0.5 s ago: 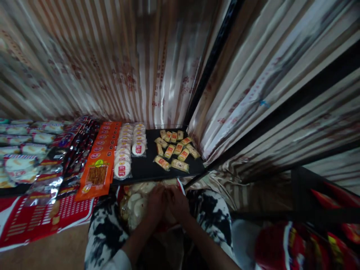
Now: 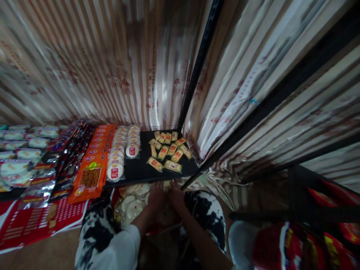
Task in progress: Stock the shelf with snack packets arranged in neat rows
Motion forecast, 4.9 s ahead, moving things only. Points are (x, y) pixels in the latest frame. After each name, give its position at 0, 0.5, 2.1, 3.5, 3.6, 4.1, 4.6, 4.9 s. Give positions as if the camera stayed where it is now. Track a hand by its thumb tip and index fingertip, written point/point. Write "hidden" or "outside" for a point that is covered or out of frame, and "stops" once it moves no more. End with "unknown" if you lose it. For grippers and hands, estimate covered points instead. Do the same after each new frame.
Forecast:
round white rice cracker packet: hidden hidden (139, 191) (133, 154) stops
right hand: (172, 189)/(169, 183) (172, 190)/(168, 187) (144, 198)/(145, 195) (139, 154)/(140, 152) (139, 155)/(140, 150) (153, 180)/(150, 177) (172, 208)/(168, 205) (171, 213)/(169, 207)

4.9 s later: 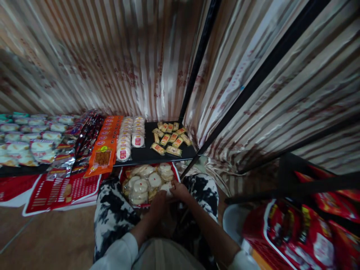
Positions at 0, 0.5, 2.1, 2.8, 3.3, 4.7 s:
round white rice cracker packet: (166, 189) (164, 190) (143, 156) (139, 145) stops
left hand: (164, 201)/(168, 194) (160, 192)/(165, 186) (136, 158)/(135, 151) (141, 159)/(142, 151) (140, 161)/(145, 156) (164, 185)/(166, 182)
right hand: (172, 190)/(170, 186) (168, 182)/(166, 180) (149, 155)/(148, 154) (144, 146)/(145, 146) (150, 161)/(147, 160) (169, 182)/(167, 184)

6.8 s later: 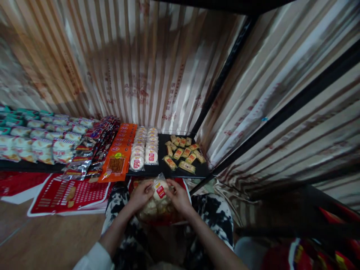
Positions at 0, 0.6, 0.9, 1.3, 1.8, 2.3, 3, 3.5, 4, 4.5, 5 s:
round white rice cracker packet: (160, 189) (155, 166) (152, 163) stops
round white rice cracker packet: hidden hidden hidden hidden hidden (175, 190) (174, 190) (176, 193) (178, 198) (184, 199) (167, 189)
right hand: (166, 190)/(166, 182) (158, 168)/(160, 169) (157, 164)/(157, 164) (157, 164)/(159, 162) (164, 174)/(163, 173) (180, 192)/(178, 190) (177, 194)/(176, 190) (180, 192)/(179, 188) (184, 195)/(181, 191) (190, 194)/(189, 194) (174, 195)/(175, 190)

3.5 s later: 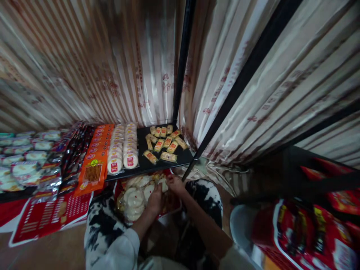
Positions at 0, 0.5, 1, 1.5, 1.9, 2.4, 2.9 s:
round white rice cracker packet: (163, 184) (163, 190) (163, 192) (148, 185) (138, 178) (135, 164) (134, 160)
left hand: (163, 196)/(162, 183) (157, 196)/(160, 188) (155, 193)/(158, 189) (139, 190)/(141, 185) (128, 176)/(131, 170) (129, 178)/(132, 169) (130, 175)/(133, 165)
right hand: (167, 183)/(166, 179) (167, 186)/(164, 182) (168, 186)/(168, 186) (154, 189)/(156, 184) (140, 176)/(140, 174) (137, 163)/(139, 162) (136, 161)/(139, 156)

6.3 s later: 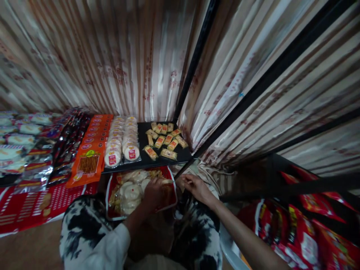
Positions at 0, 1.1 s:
round white rice cracker packet: (164, 181) (139, 175)
left hand: (161, 185)/(164, 183) (133, 179)/(132, 175)
right hand: (182, 184)/(178, 179) (141, 180)/(143, 178)

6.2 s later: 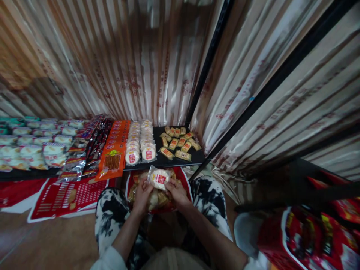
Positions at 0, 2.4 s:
round white rice cracker packet: (160, 178) (135, 154)
left hand: (154, 182)/(150, 177) (135, 156)/(134, 150)

